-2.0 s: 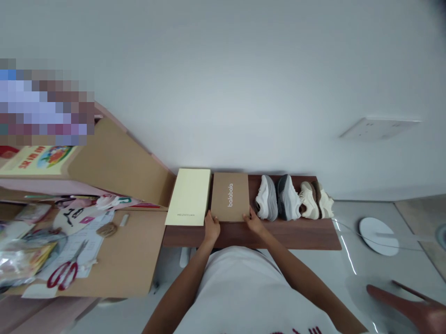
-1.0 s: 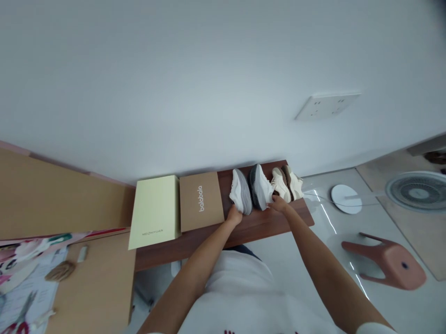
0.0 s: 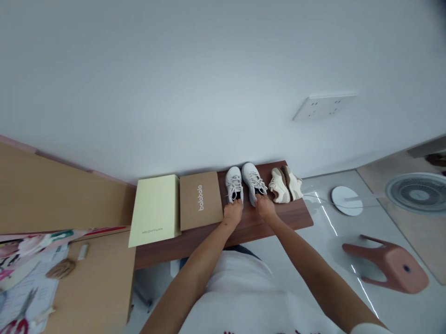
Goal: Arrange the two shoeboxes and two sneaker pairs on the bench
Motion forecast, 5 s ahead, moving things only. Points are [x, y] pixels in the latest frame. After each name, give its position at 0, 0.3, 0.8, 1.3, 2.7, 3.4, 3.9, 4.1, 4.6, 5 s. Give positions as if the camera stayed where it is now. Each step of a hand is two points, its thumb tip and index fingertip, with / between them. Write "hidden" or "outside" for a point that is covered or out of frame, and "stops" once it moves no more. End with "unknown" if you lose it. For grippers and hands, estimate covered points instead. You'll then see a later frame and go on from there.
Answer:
small cream sneaker: [279, 186] [279, 186] [279, 186] [279, 186] [273, 181] [267, 177] [267, 177] [270, 176] [270, 181] [270, 181]
small cream sneaker: [293, 184] [293, 184] [293, 184] [293, 184] [289, 181] [282, 175] [282, 174] [285, 174] [285, 178] [285, 178]
left hand: [240, 208]/[241, 206] [239, 209]/[240, 207] [240, 212]/[240, 207] [240, 210]/[239, 205] [279, 199]/[279, 194] [278, 191]/[278, 188] [281, 190]/[281, 186] [282, 189]/[283, 182] [246, 232]/[247, 238] [215, 235]/[220, 235]
right hand: [257, 203]/[255, 201] [255, 203]/[254, 203] [256, 204]/[254, 203] [255, 204]/[253, 202] [298, 194]/[296, 190] [290, 188]/[286, 184] [288, 185]/[286, 182] [291, 185]/[288, 182] [269, 228]/[264, 228] [241, 219]/[237, 213]

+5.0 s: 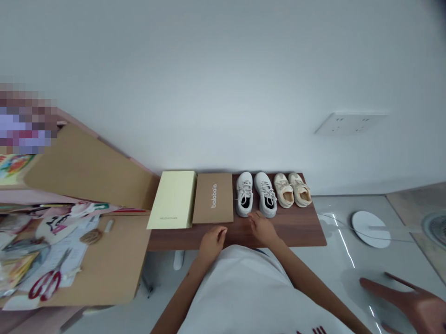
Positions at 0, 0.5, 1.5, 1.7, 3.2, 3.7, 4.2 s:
left hand: [224, 231]/[228, 233] [170, 225]/[175, 223] [142, 222]/[154, 217] [150, 228]/[149, 218] [191, 211]/[185, 205] [198, 210]/[202, 211] [222, 227]/[218, 212]
right hand: [250, 222]/[247, 216] [247, 213]/[247, 208] unknown

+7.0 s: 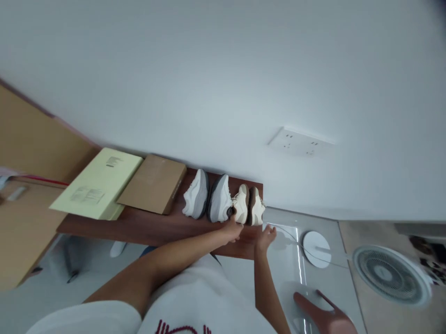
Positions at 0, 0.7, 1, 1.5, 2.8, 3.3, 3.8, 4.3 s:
pale yellow shoebox: [99, 183] [100, 183] [111, 186] [114, 185] [121, 185] [122, 186] [117, 184] [109, 180]
left hand: [241, 225]/[236, 218] [85, 209]/[83, 198] [78, 223]/[75, 195] [89, 222]/[86, 195] [76, 192]/[84, 187] unknown

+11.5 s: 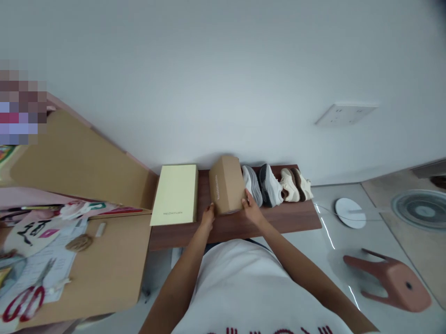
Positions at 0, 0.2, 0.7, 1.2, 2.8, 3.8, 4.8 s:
brown balabala shoebox: [227, 185] [227, 184] [218, 187] stops
left hand: [212, 201]/[214, 203] [212, 201]/[214, 203] [204, 208]/[198, 203] [205, 210]/[199, 204] [251, 205]/[248, 201] [256, 201]/[257, 201] [267, 203]/[264, 196]
right hand: [242, 198]/[244, 189] [242, 196]/[244, 188] [236, 203]/[234, 199] [234, 203]/[231, 199] [274, 201]/[275, 199] [267, 201]/[268, 201] [274, 202]/[273, 199]

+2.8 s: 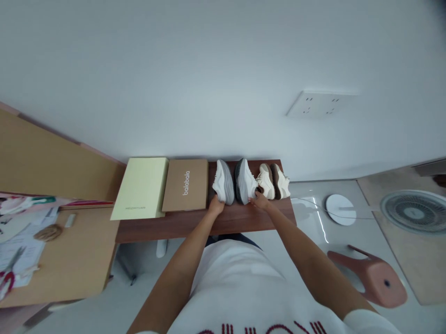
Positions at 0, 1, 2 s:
left hand: [223, 202]/[221, 198] [226, 199]/[229, 198] [236, 201]/[235, 193]
right hand: [248, 199]/[249, 197] [238, 199]/[240, 199] [244, 201]/[245, 197]

